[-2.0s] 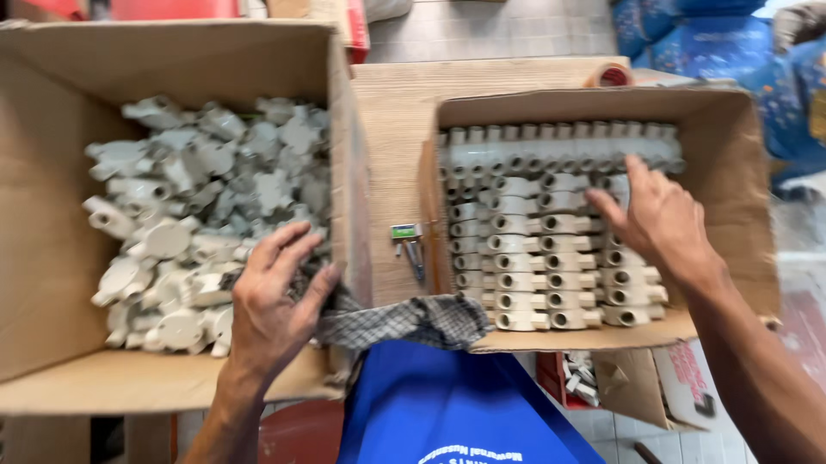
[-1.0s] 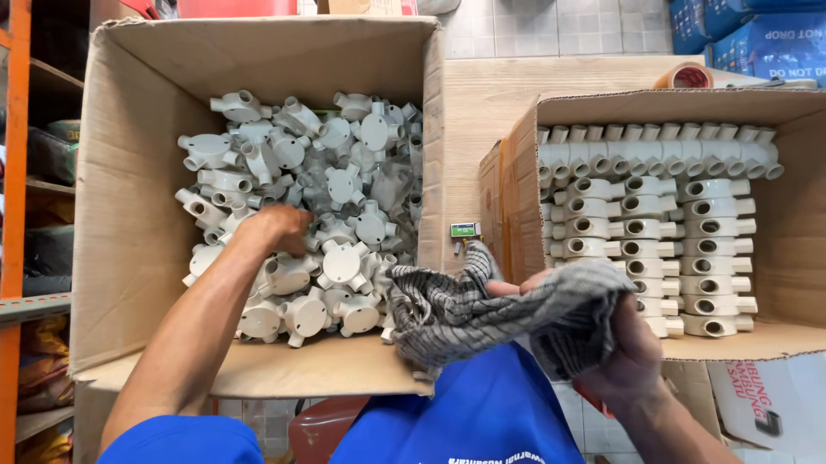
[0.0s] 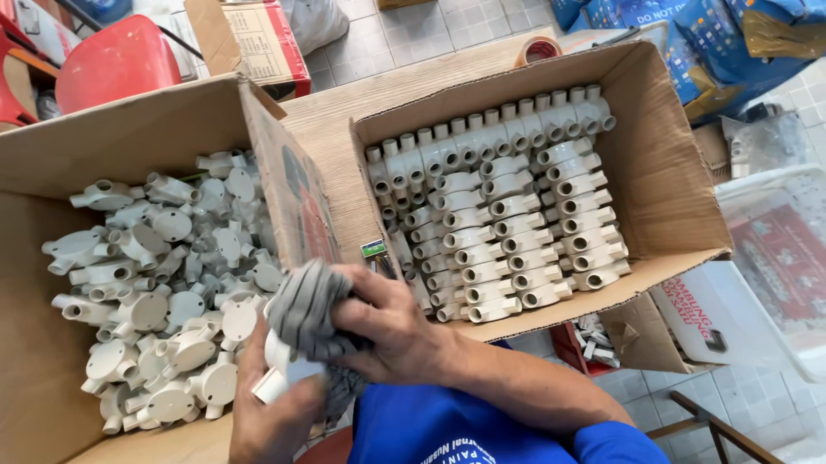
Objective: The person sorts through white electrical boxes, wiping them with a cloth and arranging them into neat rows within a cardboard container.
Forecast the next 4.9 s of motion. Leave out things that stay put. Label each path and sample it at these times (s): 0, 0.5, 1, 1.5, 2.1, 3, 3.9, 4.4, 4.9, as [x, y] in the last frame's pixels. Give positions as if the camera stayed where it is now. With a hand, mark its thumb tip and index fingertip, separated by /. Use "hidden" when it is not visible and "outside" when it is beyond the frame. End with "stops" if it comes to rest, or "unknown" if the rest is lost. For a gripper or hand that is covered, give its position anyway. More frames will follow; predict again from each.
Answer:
gray checkered cloth: [314, 320] [297, 316] [268, 345] [266, 329] stops
white electrical junction box: [284, 366] [286, 371] [85, 404] [382, 314] [556, 203] [524, 210] [434, 316] [433, 303] [438, 325]
left hand: [320, 384]/[306, 305] [236, 407]/[284, 335] [56, 434]/[35, 425] [378, 335]/[371, 297] [471, 234]/[440, 252] [469, 223]/[447, 253] [411, 297]/[407, 292] stops
right hand: [324, 359]/[323, 324] outside/[285, 303] [205, 435]/[235, 389] [387, 353]/[381, 296] [565, 232]/[563, 192] [535, 234]/[527, 203] [440, 341]/[448, 315] [439, 322]/[443, 294] [449, 341]/[454, 328]

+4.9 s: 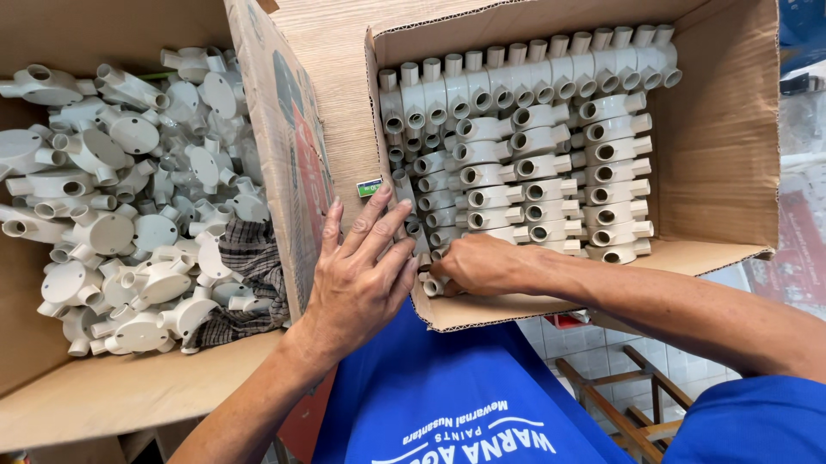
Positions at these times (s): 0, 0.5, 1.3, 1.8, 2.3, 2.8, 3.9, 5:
gray checkered cloth: [252, 273] [252, 273] [252, 273] [267, 273] [213, 271] [65, 245] [244, 210] [248, 337]
white electrical junction box: [436, 285] [440, 288] [454, 282] stops
pair of white junction boxes: hidden hidden [228, 257] [184, 255] [182, 260] hidden [232, 289] [167, 268]
left hand: [417, 265]/[413, 256] [413, 270]/[414, 235] [241, 294]/[238, 224] [197, 285]/[185, 262] [195, 290]/[178, 264] [151, 268]/[174, 255] [189, 301]/[239, 263] [118, 301]/[150, 253]
right hand: [445, 303]/[452, 289] [449, 294]/[442, 283] [283, 327]/[302, 315] [288, 305]/[305, 292] [252, 294]/[254, 272] [93, 327]/[41, 270] [267, 297]/[269, 291] [227, 432]/[244, 396]

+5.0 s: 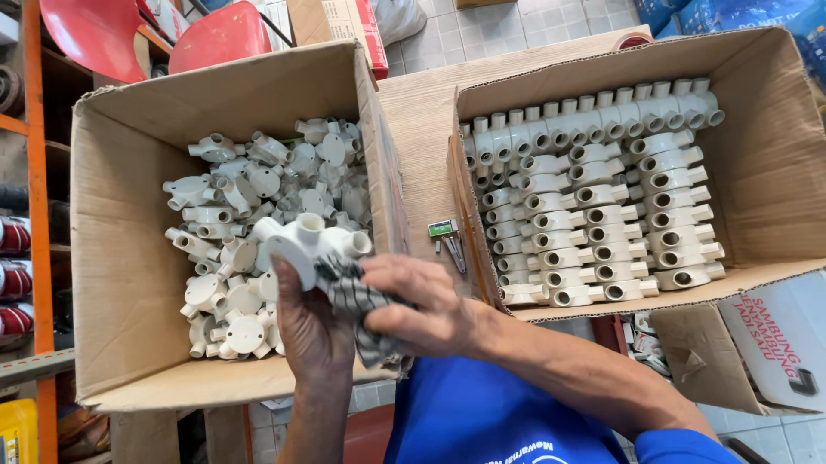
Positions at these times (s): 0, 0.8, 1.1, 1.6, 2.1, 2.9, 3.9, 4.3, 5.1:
gray checkered cloth: [361, 303] [372, 245] [358, 273] [364, 238] stops
pair of white junction boxes: [307, 250] [220, 266] [274, 254] [472, 225] [519, 247] [501, 272] [503, 279] [506, 283] [516, 267]
left hand: [277, 268]/[296, 240] [210, 296]/[185, 265] [275, 292]/[220, 265] [477, 266]/[449, 197] [488, 283]/[492, 234] [477, 278]/[490, 235] [482, 280]/[496, 239] [486, 281]/[496, 242] [409, 258]/[411, 214]
right hand: [359, 347]/[366, 331] [354, 288]/[371, 218] [366, 319]/[363, 272] [499, 281]/[458, 185] [530, 276]/[511, 231] [516, 305]/[501, 256] [518, 304]/[489, 266] [504, 291]/[498, 274] [508, 233]/[513, 220]

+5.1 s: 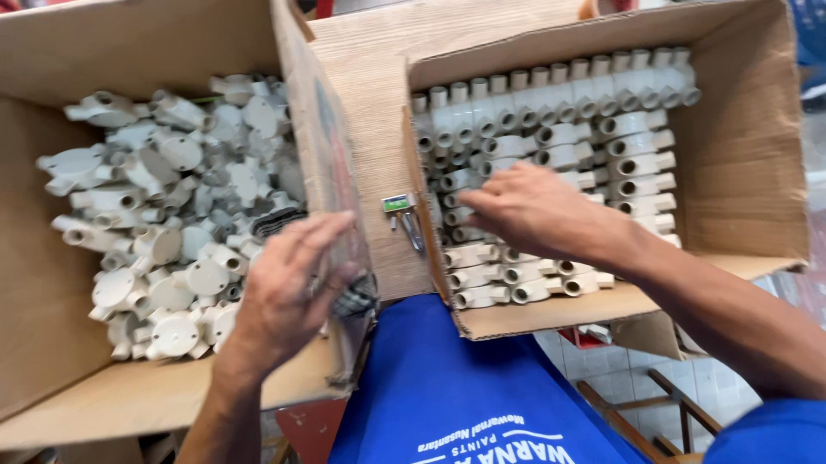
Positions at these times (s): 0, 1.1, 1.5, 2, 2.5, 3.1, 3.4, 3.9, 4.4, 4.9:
gray checkered cloth: [303, 251] [257, 265] [156, 249] [292, 241] [421, 225] [720, 168] [683, 173] [663, 174] [620, 181] [479, 256]
pair of white junction boxes: hidden [179, 248] [252, 287] [223, 275] [241, 220] [485, 214] [469, 220] [457, 231] [480, 228] [480, 228]
left hand: [353, 273]/[353, 223] [200, 265]/[182, 261] [202, 289]/[208, 237] [160, 271]/[218, 207] [216, 248]/[138, 172] [440, 232]/[479, 212] [440, 229]/[455, 211] [431, 251]/[432, 251] [464, 217]/[485, 215] [274, 280]/[257, 211]
right hand: [468, 234]/[475, 217] [279, 235]/[265, 246] [221, 275]/[187, 248] [216, 366]/[248, 293] [498, 286]/[394, 206] outside/[754, 213] outside/[718, 208] [787, 146]/[678, 204] [736, 170]/[651, 212] [546, 253]/[496, 294]

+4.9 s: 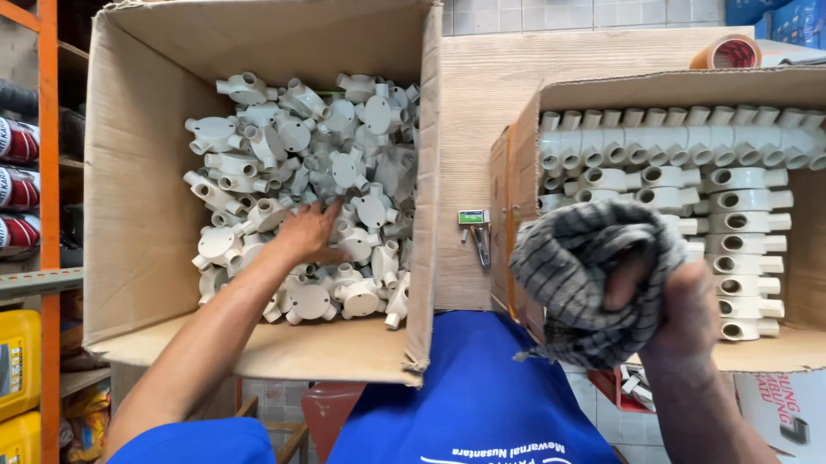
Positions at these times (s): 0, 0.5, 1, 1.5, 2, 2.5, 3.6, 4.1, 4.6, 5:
gray checkered cloth: [594, 277] [480, 278] [519, 220] [571, 229] [586, 242] [588, 260] outside [821, 245] [810, 247] [801, 247]
pair of white junction boxes: hidden hidden [434, 241] [511, 260] [542, 246] [539, 282] [570, 208] [528, 227] [533, 227] [535, 228]
left hand: [349, 269]/[346, 203] [364, 266]/[344, 210] [438, 290]/[410, 190] [526, 295]/[509, 227] [536, 303]/[552, 247] [499, 289]/[554, 249] [525, 230]/[571, 190] [498, 258]/[520, 206] [528, 251]/[513, 225] [538, 243]/[514, 225]
right hand: [696, 281]/[613, 315] [511, 257]/[486, 301] [466, 277]/[483, 235] [560, 277]/[539, 264] [536, 320]/[534, 280] [570, 331]/[593, 278] outside/[825, 244] outside/[811, 251] outside/[799, 246] [821, 237]/[792, 244]

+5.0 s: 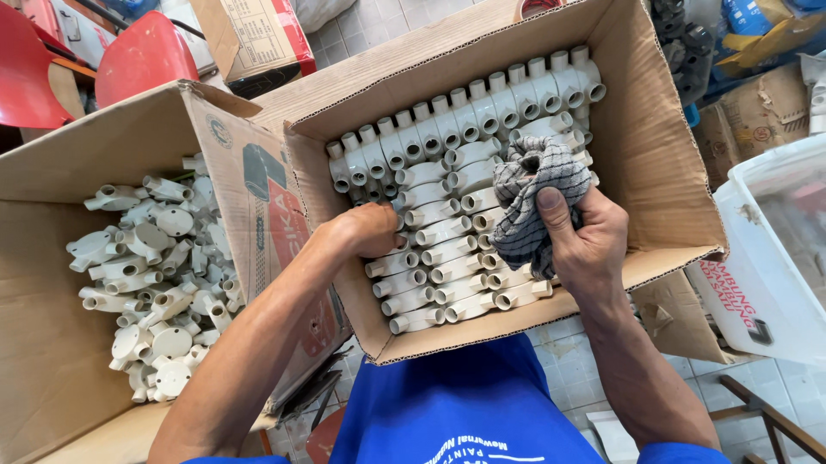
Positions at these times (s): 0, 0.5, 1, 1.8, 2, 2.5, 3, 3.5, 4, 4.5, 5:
gray checkered cloth: [536, 200] [538, 196] [521, 203] [256, 321] [240, 323] [185, 293] [308, 293] [543, 209] [580, 205] [579, 206] [535, 228]
white electrical junction box: hidden hidden hidden hidden hidden [131, 326] [226, 314] [361, 162] [386, 193] [387, 198] [345, 213]
left hand: [408, 246]/[388, 236] [422, 253]/[398, 241] [425, 251]/[395, 233] [230, 296]/[211, 294] [256, 298]/[241, 302] [170, 357]/[188, 322] [210, 341]/[256, 275] [374, 189]/[350, 169] [349, 214]/[373, 189] [360, 217]/[367, 224] [201, 213]/[183, 237]
right hand: [543, 186]/[532, 198] [545, 182]/[532, 195] [518, 198]/[514, 208] [281, 351]/[280, 339] [259, 345]/[261, 332] [188, 372]/[184, 340] [370, 297]/[329, 302] [564, 204]/[582, 206] [606, 197]/[616, 199] [597, 199]/[611, 198] [575, 221]/[582, 217]

